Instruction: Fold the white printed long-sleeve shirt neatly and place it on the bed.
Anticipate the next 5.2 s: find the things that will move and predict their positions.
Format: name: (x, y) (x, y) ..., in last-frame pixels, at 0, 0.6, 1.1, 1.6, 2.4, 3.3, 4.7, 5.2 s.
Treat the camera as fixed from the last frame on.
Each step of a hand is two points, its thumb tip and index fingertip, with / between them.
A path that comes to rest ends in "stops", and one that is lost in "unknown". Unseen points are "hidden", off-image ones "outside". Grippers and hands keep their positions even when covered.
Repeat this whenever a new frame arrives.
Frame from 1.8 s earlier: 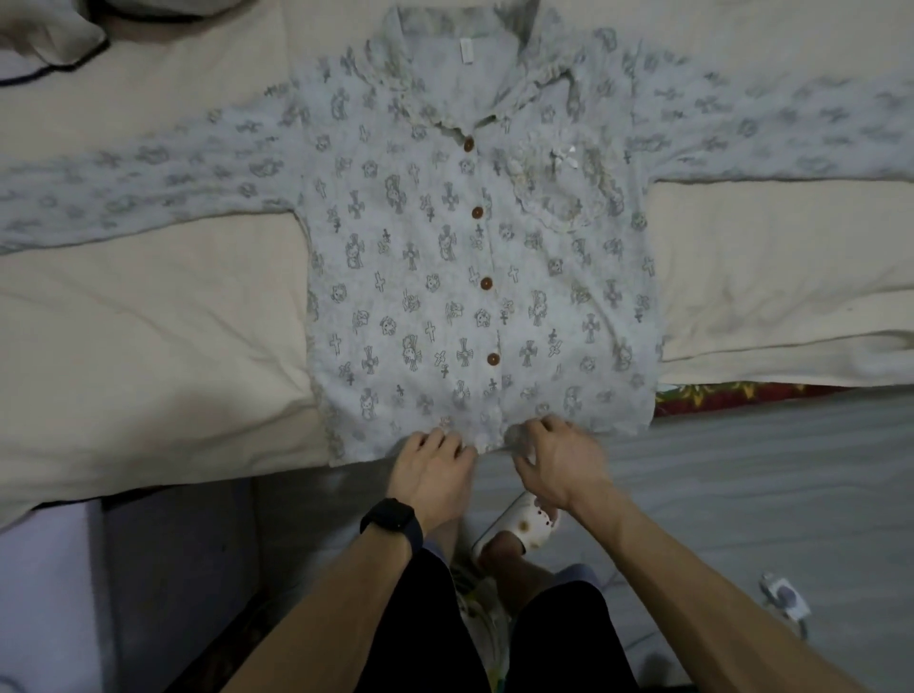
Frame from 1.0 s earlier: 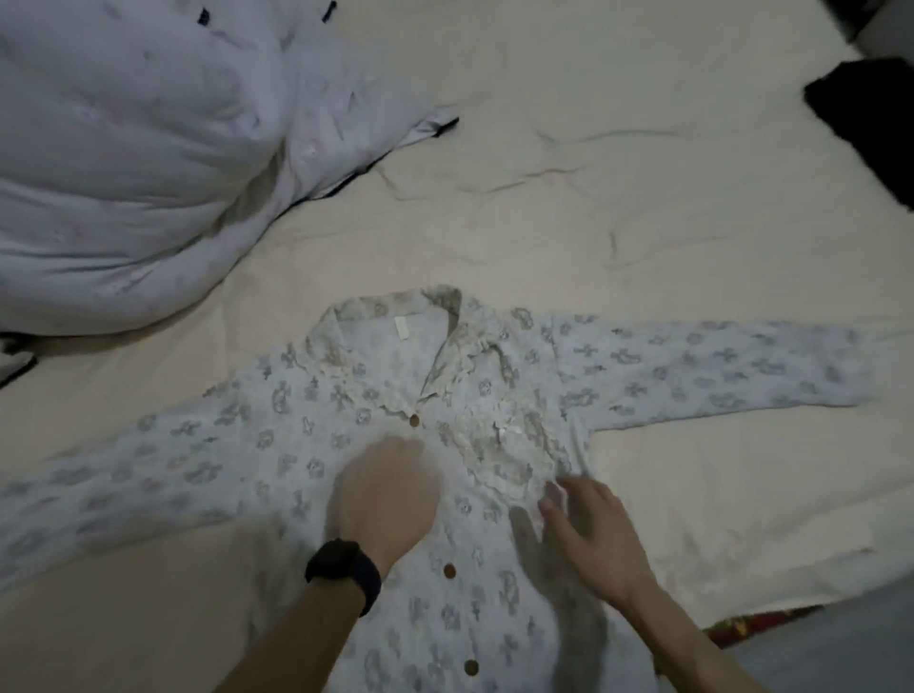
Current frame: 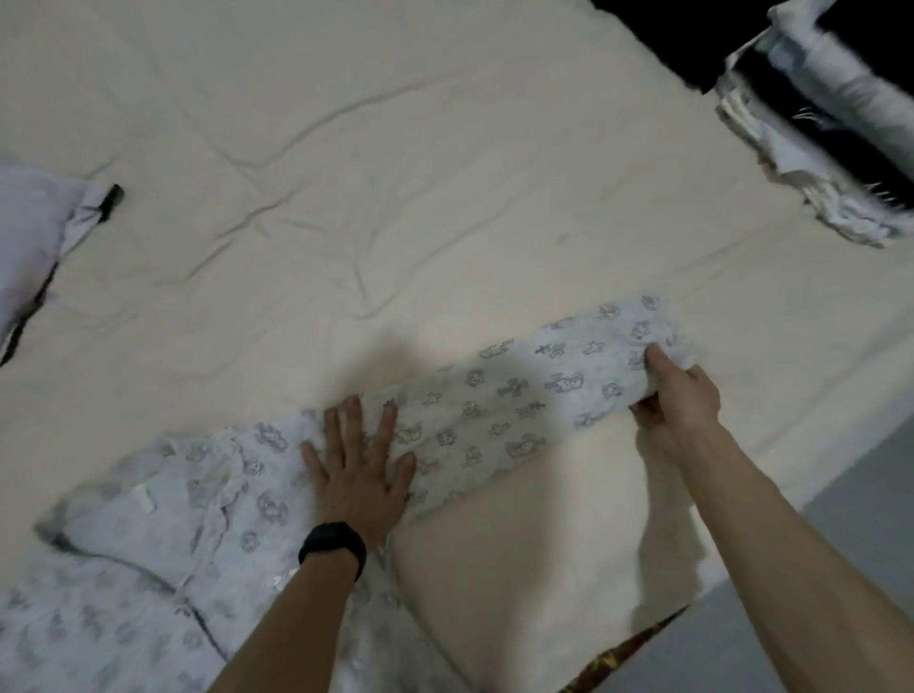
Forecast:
white printed long-sleeve shirt: (257, 600) outside outside outside (239, 686) (240, 692) outside outside
left hand: (406, 451)/(379, 405) (271, 598)/(287, 593) outside (202, 586)/(178, 545) (278, 447)/(231, 491) outside/(269, 633) outside outside
right hand: (642, 348)/(646, 347) (332, 687)/(343, 628) outside (348, 596)/(342, 630) (371, 561)/(362, 572) (277, 583)/(300, 546) outside outside

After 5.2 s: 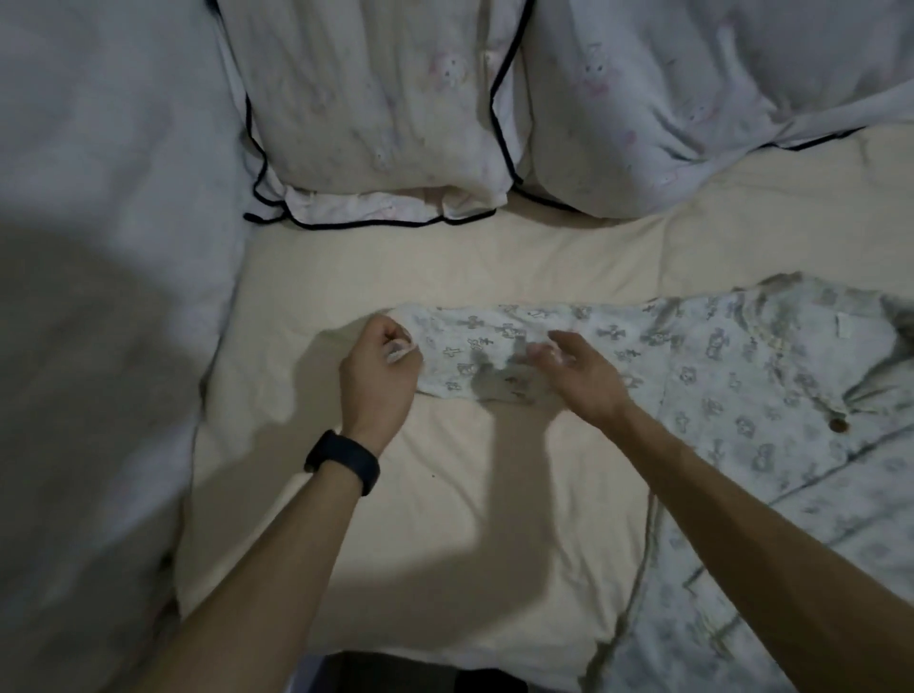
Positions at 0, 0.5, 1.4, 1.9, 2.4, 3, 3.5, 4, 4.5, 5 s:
white printed long-sleeve shirt: (800, 500) (882, 548) (796, 526) (804, 532) (820, 503) (825, 505) (790, 509) (790, 509) (790, 509) (778, 499)
left hand: (410, 356)/(405, 350) outside (713, 513)/(701, 447) (685, 448)/(678, 437) (685, 427)/(675, 431) (685, 407)/(654, 393) (766, 447)/(754, 376) (813, 602)/(819, 531) (754, 677)/(729, 608) (658, 692)/(623, 664)
right hand: (527, 344)/(543, 333) outside outside (830, 452)/(837, 424) (706, 312)/(716, 323) (726, 317)/(723, 305) outside (913, 663)/outside outside outside

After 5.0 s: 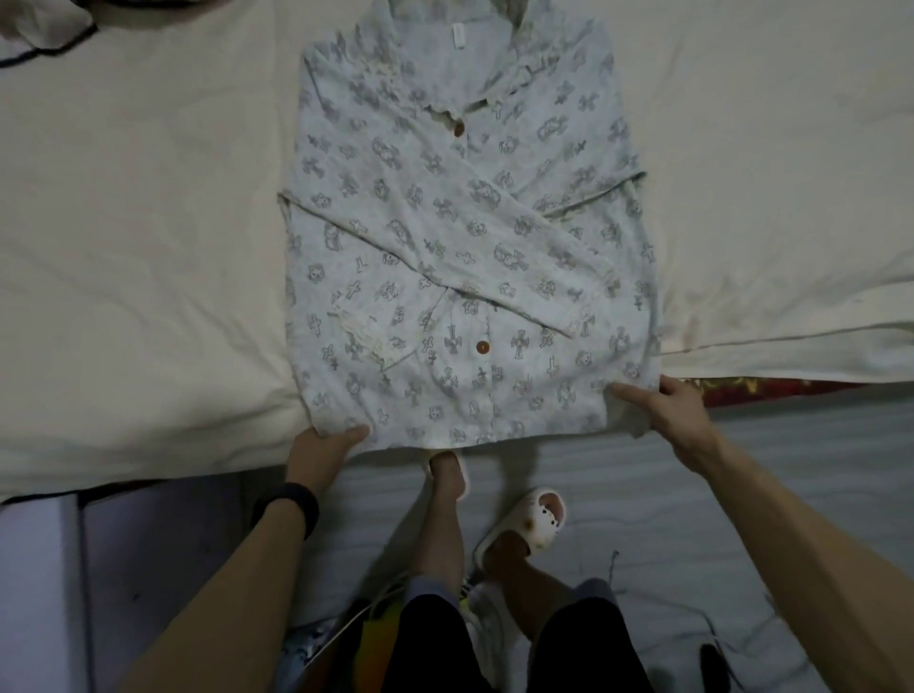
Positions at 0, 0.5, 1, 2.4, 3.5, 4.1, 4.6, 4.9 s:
white printed long-sleeve shirt: (468, 236) (472, 258) (479, 298) (466, 201) (471, 213) (463, 192) (460, 182) (459, 170)
left hand: (365, 427)/(350, 421) (315, 452)/(310, 443) (223, 526)/(233, 512) (358, 78)/(335, 43) (304, 118)/(290, 145) (285, 71)/(279, 85) (283, 59)/(278, 72) (335, 61)/(296, 43)
right hand: (609, 388)/(618, 381) (682, 422)/(680, 423) (847, 470)/(847, 481) (563, 55)/(589, 39) (611, 86)/(620, 94) (605, 45)/(610, 40) (623, 40)/(626, 51) (595, 28)/(633, 28)

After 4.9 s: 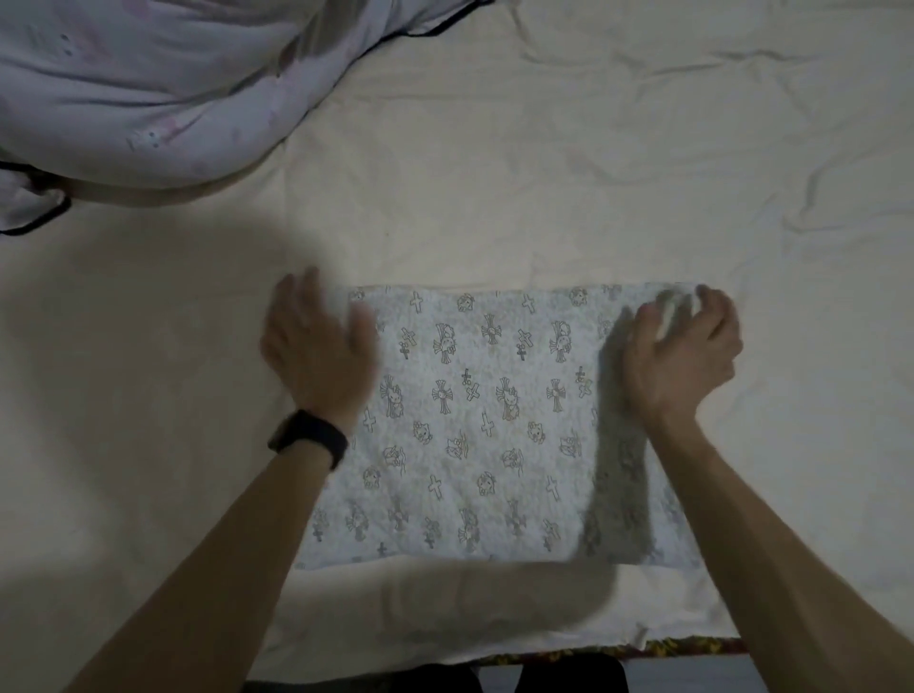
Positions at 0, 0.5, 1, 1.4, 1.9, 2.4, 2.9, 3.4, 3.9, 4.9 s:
white printed long-sleeve shirt: (493, 423) (493, 423) (493, 423) (493, 423) (493, 423) (502, 428) (500, 423) (465, 432) (405, 433) (384, 430)
left hand: (359, 308)/(314, 278) (422, 398)/(408, 345) (395, 474)/(372, 413) (407, 516)/(381, 444) (661, 566)/(667, 492) (680, 538)/(676, 499) (659, 540)/(659, 532) (573, 558)/(585, 569) (284, 553)/(289, 553) (315, 482)/(316, 496)
right hand: (658, 306)/(698, 297) (579, 341)/(618, 298) (557, 464)/(591, 405) (571, 493)/(590, 432) (741, 496)/(749, 447) (740, 497)/(744, 445) (661, 363)/(684, 372) (632, 328)/(655, 308) (302, 355)/(312, 335) (400, 518)/(434, 508)

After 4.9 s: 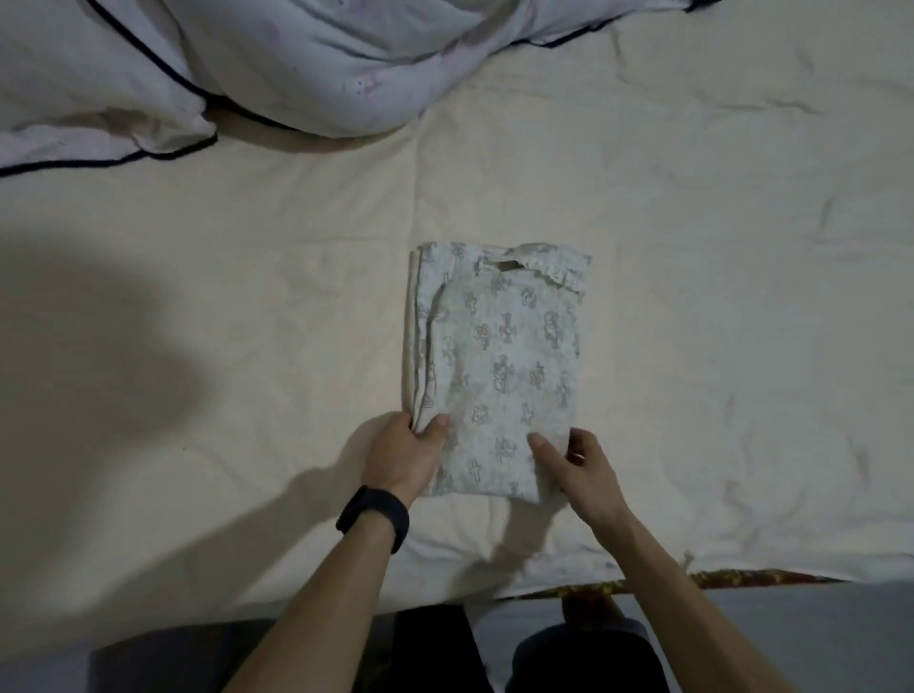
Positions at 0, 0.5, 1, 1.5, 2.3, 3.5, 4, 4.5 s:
white printed long-sleeve shirt: (497, 372) (495, 383) (491, 385) (495, 384) (493, 379) (525, 587) (518, 508) (509, 485)
left hand: (444, 409)/(434, 426) (441, 404)/(420, 378) (419, 276)/(417, 289) (492, 310)/(479, 266) (448, 453)/(419, 457) outside/(426, 673) (447, 470)/(441, 494) (432, 429)/(424, 466)
right hand: (534, 435)/(546, 437) (553, 400)/(574, 391) (557, 260)/(569, 254) (534, 281)/(560, 244) (549, 468)/(549, 480) (610, 677)/(629, 643) (597, 462)/(606, 486) (592, 440)/(580, 472)

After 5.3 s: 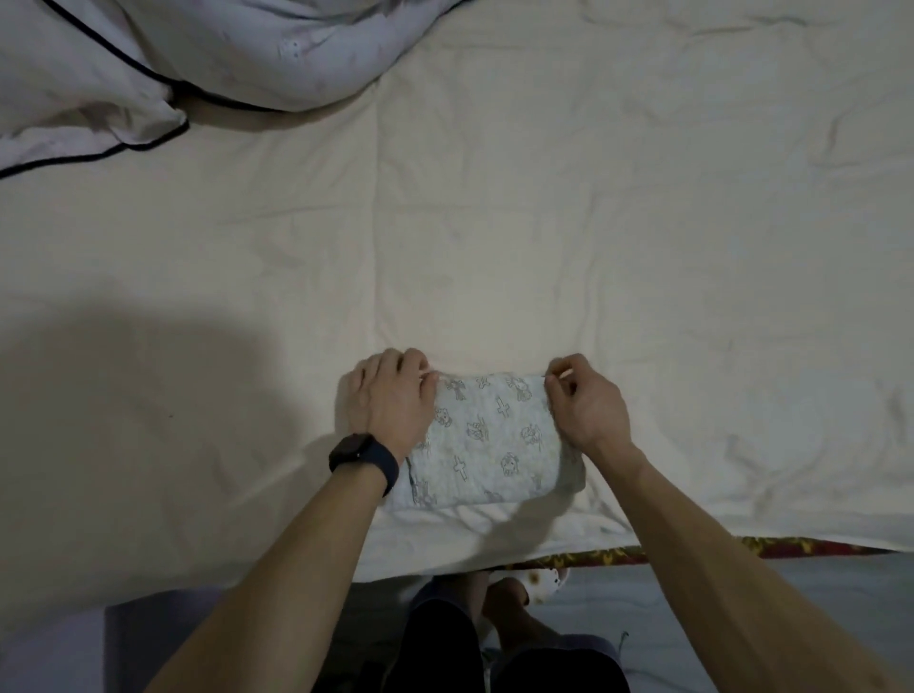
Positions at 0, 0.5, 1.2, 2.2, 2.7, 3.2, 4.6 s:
left hand: (429, 367)/(418, 366) (454, 433)/(440, 385) (412, 410)/(386, 405) unknown
right hand: (554, 374)/(551, 374) (517, 423)/(522, 380) (541, 411)/(562, 382) unknown

